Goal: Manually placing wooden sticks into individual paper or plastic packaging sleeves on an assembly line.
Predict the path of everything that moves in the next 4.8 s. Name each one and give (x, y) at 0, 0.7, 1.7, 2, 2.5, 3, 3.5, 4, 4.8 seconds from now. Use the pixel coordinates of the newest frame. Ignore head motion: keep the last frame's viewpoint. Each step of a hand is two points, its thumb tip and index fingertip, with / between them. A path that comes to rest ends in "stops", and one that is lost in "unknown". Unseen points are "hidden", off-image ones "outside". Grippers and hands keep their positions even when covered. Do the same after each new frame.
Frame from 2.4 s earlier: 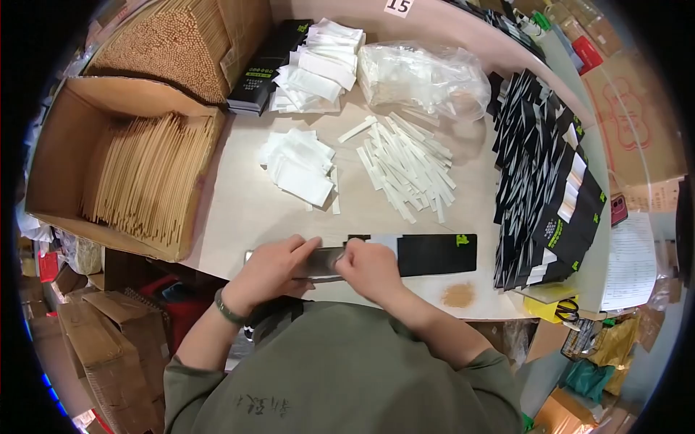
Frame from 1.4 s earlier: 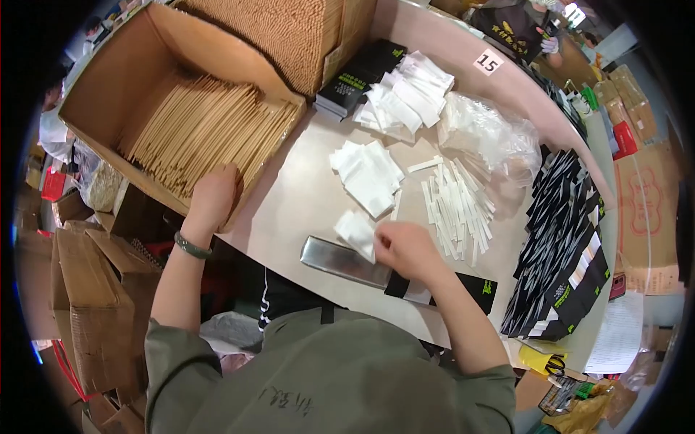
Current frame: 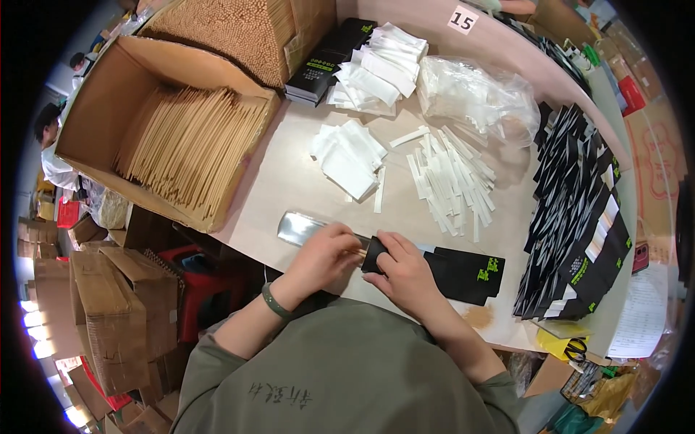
metal scoop: (323, 237) (365, 241) (336, 258) (392, 258) (345, 252) (320, 249) stops
black paper sleeve: (432, 271) (527, 247) hidden hidden hidden hidden hidden hidden hidden
black paper sleeve: hidden (433, 269) (454, 270) (453, 269) (453, 266) (434, 268) (434, 268) (434, 268) (426, 266)
pair of wooden chopsticks: hidden hidden hidden hidden hidden hidden (234, 162) (199, 183) (321, 244)
folded white napkin: (350, 171) (350, 171) (350, 171) (350, 171) (350, 171) (350, 171) (350, 171) (365, 162) (328, 257)
white toothpick packet: hidden hidden hidden hidden hidden (473, 214) (462, 212) (418, 227) (335, 254)
left hand: (357, 258)/(358, 246) (328, 270)/(321, 244) (320, 281)/(326, 238) (369, 299)/(380, 269) (332, 274)/(331, 237) (302, 231)/(303, 200) (224, 193)/(220, 195) (245, 207)/(249, 207) (267, 256)/(271, 255)
right hand: (371, 278)/(385, 267) (451, 236)/(453, 232) (397, 260)/(404, 263) (397, 277)/(413, 267) (392, 257)/(403, 264) (469, 224)/(479, 226) (462, 218)/(464, 216) (383, 186)/(384, 184) (358, 275)/(367, 262)

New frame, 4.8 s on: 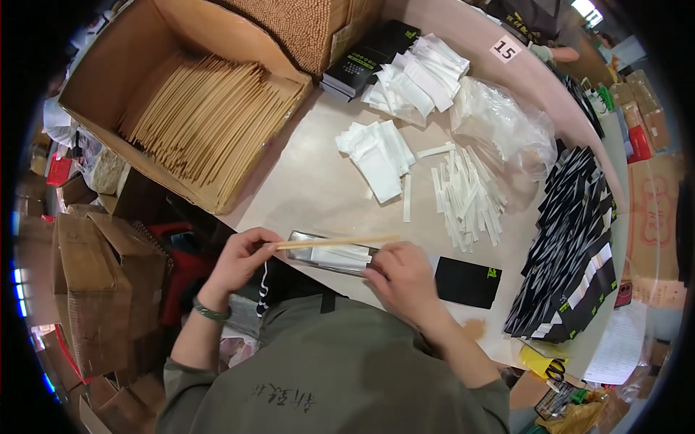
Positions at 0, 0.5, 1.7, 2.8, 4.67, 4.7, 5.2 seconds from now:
metal scoop: (332, 254) (332, 254) (374, 238) (339, 249) (371, 216) (360, 202) (377, 236)
black paper sleeve: hidden hidden (455, 284) (441, 278) (556, 231) (556, 231) hidden
black paper sleeve: hidden hidden hidden hidden (446, 268) (446, 268) (451, 281)
pair of wooden chopsticks: (335, 242) (363, 243) hidden hidden hidden hidden hidden
folded white napkin: (340, 256) (367, 246) hidden hidden hidden hidden hidden
left hand: (276, 247)/(280, 246) (341, 231)/(342, 223) (355, 275)/(354, 251) (225, 173)/(225, 161) (332, 247)/(322, 223) (334, 244)/(318, 223) (377, 275)/(383, 256)
right hand: (368, 278)/(380, 267) (378, 285)/(394, 272) (398, 279)/(416, 273) (396, 195)/(397, 191) (483, 223)/(488, 223) (526, 190)/(532, 197) (395, 286)/(409, 275)

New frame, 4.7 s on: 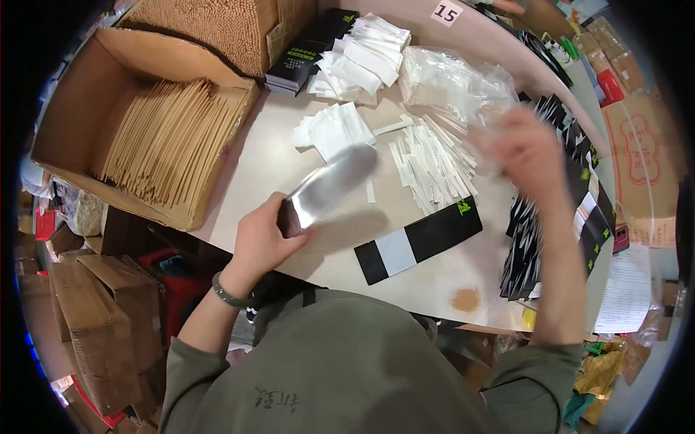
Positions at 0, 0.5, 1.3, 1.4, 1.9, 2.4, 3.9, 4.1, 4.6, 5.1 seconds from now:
metal scoop: (324, 192) (346, 222) (318, 246) (320, 243) (302, 237) (302, 237) (302, 237) (302, 237) (302, 237) (317, 212)
black paper sleeve: (420, 241) (430, 254) (417, 256) (421, 257) (421, 257) (421, 257) (417, 257) (411, 259) (414, 264) (585, 172)
pair of wooden chopsticks: hidden hidden hidden hidden (213, 150) (213, 146) (296, 248) (321, 247) hidden hidden
folded white napkin: hidden (337, 150) (337, 150) (337, 150) (346, 141) (356, 131) (322, 248) (334, 248) hidden hidden
white toothpick packet: (369, 184) (369, 184) (369, 184) (368, 171) hidden hidden (327, 252) hidden hidden hidden
left hand: (305, 238)/(286, 220) (353, 261)/(357, 242) (319, 270)/(332, 224) (317, 248)/(325, 208) (203, 181)/(198, 171) (206, 184)/(198, 177) (258, 249)/(252, 250) (289, 247)/(285, 243) (343, 255)/(344, 222) (308, 259)/(304, 240)
right hand: (488, 148)/(497, 154) (375, 270)/(387, 256) (353, 209)/(366, 213) (371, 181)/(381, 184) (350, 165)/(356, 166) (349, 157)/(361, 161) (368, 276)/(379, 259) (358, 277)/(370, 263) (356, 272)/(362, 252) (516, 163)/(524, 153)

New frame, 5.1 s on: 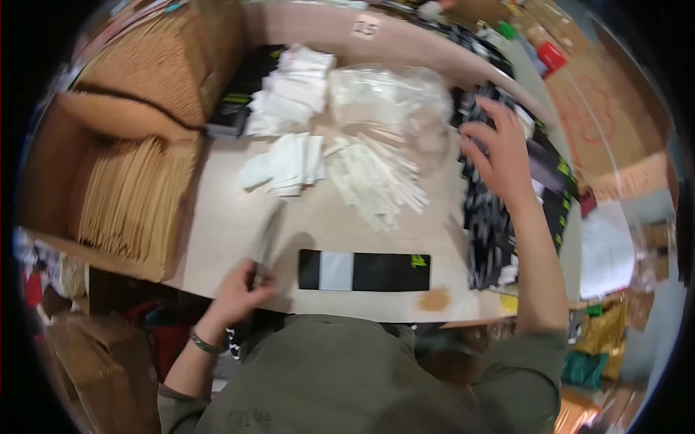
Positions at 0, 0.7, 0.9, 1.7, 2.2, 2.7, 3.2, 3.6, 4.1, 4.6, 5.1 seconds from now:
metal scoop: (266, 247) (276, 276) (272, 288) (264, 273) (264, 273) (264, 273) (264, 273) (264, 273) (254, 231) (292, 273) (274, 277)
black paper sleeve: (365, 271) (382, 257) (383, 260) (367, 261) (367, 261) (367, 261) (365, 266) (365, 274) (501, 166) hidden hidden
black paper sleeve: hidden hidden hidden hidden hidden hidden hidden hidden (364, 269) (376, 258) (370, 264)
pair of wooden chopsticks: hidden hidden hidden hidden (173, 205) (185, 232) (272, 269) hidden hidden hidden hidden
folded white napkin: (286, 161) (286, 161) (286, 161) (286, 161) (273, 198) (254, 272) hidden hidden hidden hidden hidden
white toothpick packet: hidden hidden hidden (353, 184) (312, 227) (271, 271) hidden hidden hidden hidden hidden
left hand: (271, 291)/(265, 275) (275, 297)/(260, 264) (276, 311)/(269, 266) (189, 205)/(178, 194) (165, 233)/(161, 232) (197, 258)/(198, 254) (239, 276)/(238, 271) (301, 269)/(299, 251) (262, 269)/(246, 255) (300, 299)/(300, 275) (270, 301)/(258, 265)
right hand: (445, 158)/(452, 146) (320, 274)/(338, 273) (319, 270)/(329, 271) (352, 194)/(358, 195) (299, 205)/(303, 201) (284, 276)/(288, 272) (318, 294)/(325, 279) (316, 285)/(322, 268) (415, 180)/(423, 175) (326, 287)/(337, 272) (310, 281)/(322, 279)

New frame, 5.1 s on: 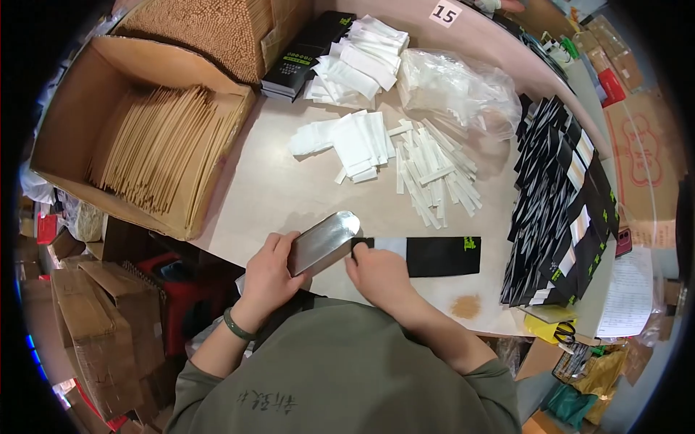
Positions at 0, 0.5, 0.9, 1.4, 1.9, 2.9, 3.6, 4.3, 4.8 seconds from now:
metal scoop: (312, 251) (282, 287) (283, 301) (280, 298) (325, 300) (267, 306) (272, 253) stops
black paper sleeve: (417, 257) (390, 271) (385, 278) (384, 280) (381, 283) (373, 280) (388, 267) (388, 267) (393, 272)
pair of wooden chopsticks: hidden hidden hidden hidden hidden hidden hidden (201, 161) (265, 253)
folded white napkin: (353, 143) (353, 143) (353, 143) (353, 143) (353, 143) (353, 143) (353, 143) (282, 257) (296, 241)
white toothpick packet: hidden hidden hidden hidden hidden hidden (370, 157) (295, 256) (308, 244)
left hand: (302, 275)/(297, 236) (278, 308)/(264, 272) (276, 322)/(265, 284) (281, 322)/(267, 286) (320, 329)/(316, 303) (261, 320)/(271, 279) (190, 188)/(182, 177) (189, 186)/(187, 179) (222, 253)/(224, 254)
right hand: (349, 261)/(362, 262) (329, 296)/(343, 294) (328, 298)/(341, 297) (323, 296)/(337, 296) (345, 311)/(337, 287) (313, 290)/(323, 292) (384, 159)/(388, 158) (304, 259)/(305, 255) (339, 276)/(349, 266)

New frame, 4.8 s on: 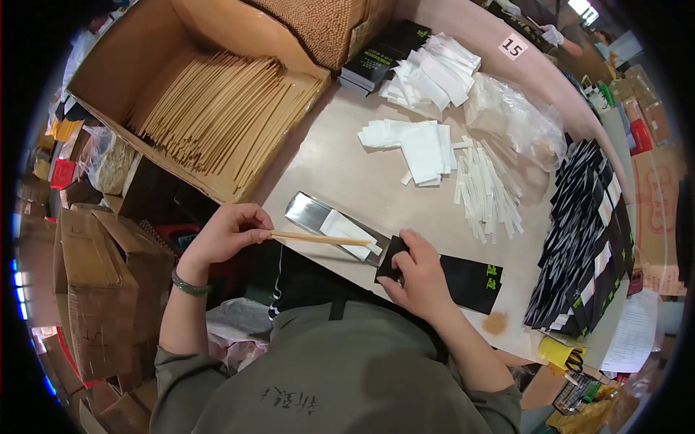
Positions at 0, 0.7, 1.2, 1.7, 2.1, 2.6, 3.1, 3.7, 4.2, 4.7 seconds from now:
metal scoop: (336, 228) (336, 228) (325, 207) (321, 276) (329, 287) (353, 236) (353, 236) (353, 236) (353, 236) (362, 230)
black paper sleeve: hidden hidden (436, 274) (435, 295) (441, 288) (450, 286) stops
pair of wooden chopsticks: hidden hidden hidden hidden hidden hidden (256, 122) (284, 141) (384, 252) hidden
folded white napkin: (421, 153) (421, 153) (421, 153) (421, 153) (421, 153) (421, 153) (420, 159) (356, 240) hidden hidden
white toothpick packet: hidden hidden hidden hidden hidden (478, 198) (433, 218) (368, 246) hidden hidden
left hand: (268, 231)/(270, 232) (377, 276)/(381, 241) (317, 238)/(295, 215) (316, 296)/(301, 262) (324, 305)/(338, 261) (375, 182)/(379, 170) (226, 152)/(222, 146) (253, 166)/(253, 169) (355, 242)/(363, 237) (368, 264)/(381, 226)
right hand: (384, 275)/(398, 266) (382, 279)/(392, 262) (566, 178)/(566, 177) (371, 299)/(392, 307) (376, 284)/(384, 288) (479, 208)/(481, 211) (426, 182)/(429, 184) (377, 256)/(378, 251) (389, 287)/(406, 278) (384, 276)/(390, 258)

